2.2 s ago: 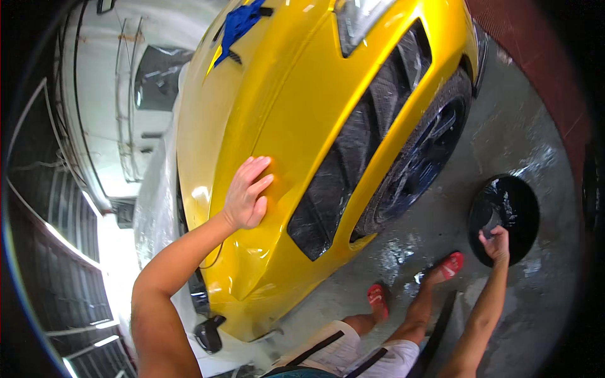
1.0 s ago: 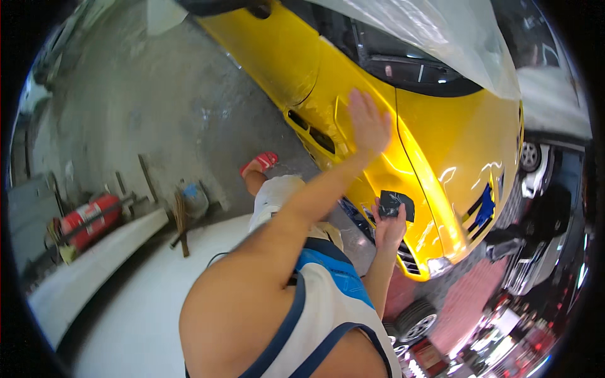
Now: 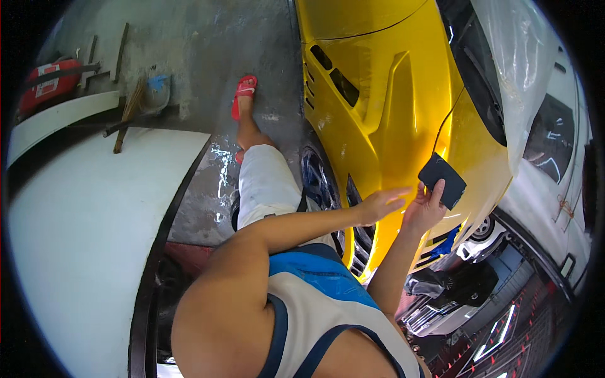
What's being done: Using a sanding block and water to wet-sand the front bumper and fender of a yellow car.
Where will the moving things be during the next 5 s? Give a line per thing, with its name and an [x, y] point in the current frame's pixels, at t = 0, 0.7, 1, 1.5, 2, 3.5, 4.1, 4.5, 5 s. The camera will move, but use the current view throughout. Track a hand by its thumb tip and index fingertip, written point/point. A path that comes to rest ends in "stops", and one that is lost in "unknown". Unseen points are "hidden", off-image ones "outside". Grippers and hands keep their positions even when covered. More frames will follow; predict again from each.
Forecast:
dark gray sandpaper sanding block: [442, 180] [335, 117] [375, 150] [371, 144] [373, 133] [372, 126] [374, 120] [370, 130] [374, 107]
left hand: [404, 203]/[409, 192] [344, 130]/[338, 106] [376, 172]/[376, 129] [377, 158]/[374, 124] [381, 148]/[377, 117] [382, 135]/[372, 108] [379, 133]/[379, 107] [377, 142]/[376, 117] [383, 122]/[377, 96]
right hand: [444, 183]/[442, 177] [410, 71]/[410, 69] [401, 59]/[400, 52] [402, 48]/[402, 43] [396, 41]/[401, 40] [391, 41]/[394, 40] [398, 41]/[400, 40] stops

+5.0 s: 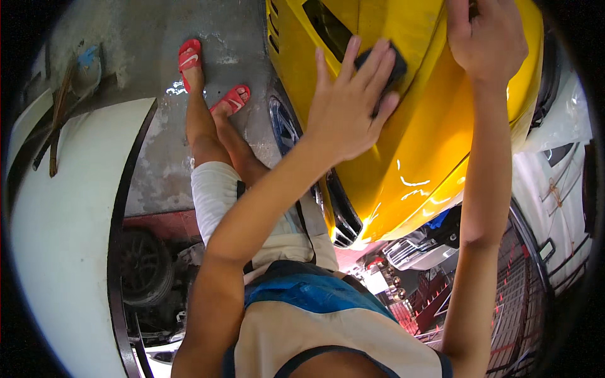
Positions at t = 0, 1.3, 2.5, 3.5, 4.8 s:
dark gray sandpaper sanding block: [382, 72] [399, 52] [369, 77] [378, 96] [401, 39]
left hand: [394, 100]/[389, 53] [404, 75]/[399, 29] [377, 89]/[366, 57] [387, 110]/[366, 70] [412, 58]/[392, 6]

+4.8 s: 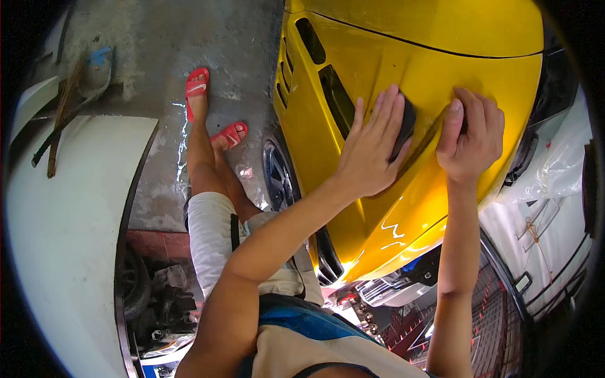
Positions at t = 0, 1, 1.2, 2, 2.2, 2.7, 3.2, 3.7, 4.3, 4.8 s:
dark gray sandpaper sanding block: [400, 124] [399, 80] [403, 106] [394, 109] [417, 85] [388, 132] [403, 81] [381, 89] [368, 85] [339, 43]
left hand: [405, 140]/[399, 93] [407, 102]/[399, 53] [410, 114]/[403, 65] [401, 124]/[404, 76] [406, 115]/[415, 58] [377, 149]/[399, 95] [408, 100]/[394, 51] [394, 94]/[374, 81] [372, 71]/[356, 72] [348, 38]/[330, 42]
right hand: [455, 98]/[459, 87] [454, 96]/[455, 85] [454, 98]/[456, 87] [453, 99]/[458, 88] [451, 98]/[456, 86] [449, 98]/[454, 86] [453, 106]/[456, 92] [462, 104]/[462, 91] [465, 112]/[464, 99] [462, 127]/[460, 111]

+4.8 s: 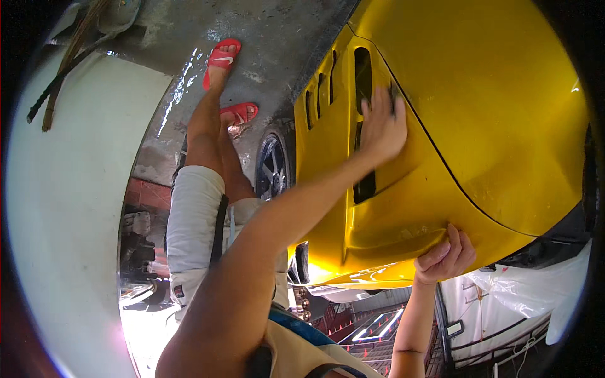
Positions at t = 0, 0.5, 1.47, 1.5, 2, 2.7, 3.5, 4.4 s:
dark gray sandpaper sanding block: [390, 99] [395, 154] [419, 167] [417, 176] [409, 199] [334, 214] [329, 260] [214, 164]
left hand: [402, 104]/[381, 90] [402, 154]/[390, 125] [405, 191]/[426, 161] [406, 191]/[429, 162] [393, 210]/[419, 187] [342, 225]/[352, 193] [353, 261]/[338, 255] [254, 100]/[259, 87]
right hand: [447, 244]/[454, 224] [449, 239]/[455, 221] [452, 227]/[459, 216] [453, 227]/[460, 216] [449, 225]/[458, 215] [438, 209]/[449, 205] [333, 261]/[343, 246] [221, 168]/[216, 164]

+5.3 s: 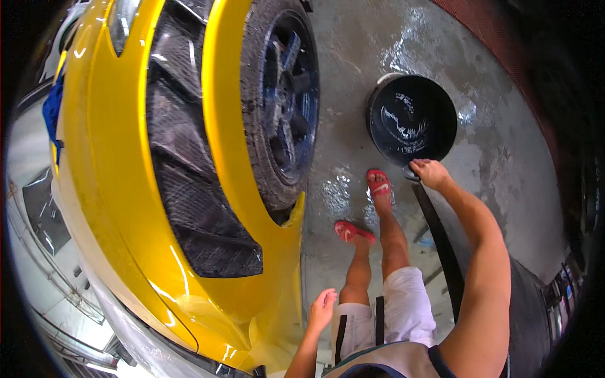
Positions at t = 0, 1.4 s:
dark gray sandpaper sanding block: [412, 172] [302, 244]
left hand: [332, 295]/[334, 289] [286, 240]/[295, 228]
right hand: [416, 175]/[411, 166] [297, 248]/[288, 245]

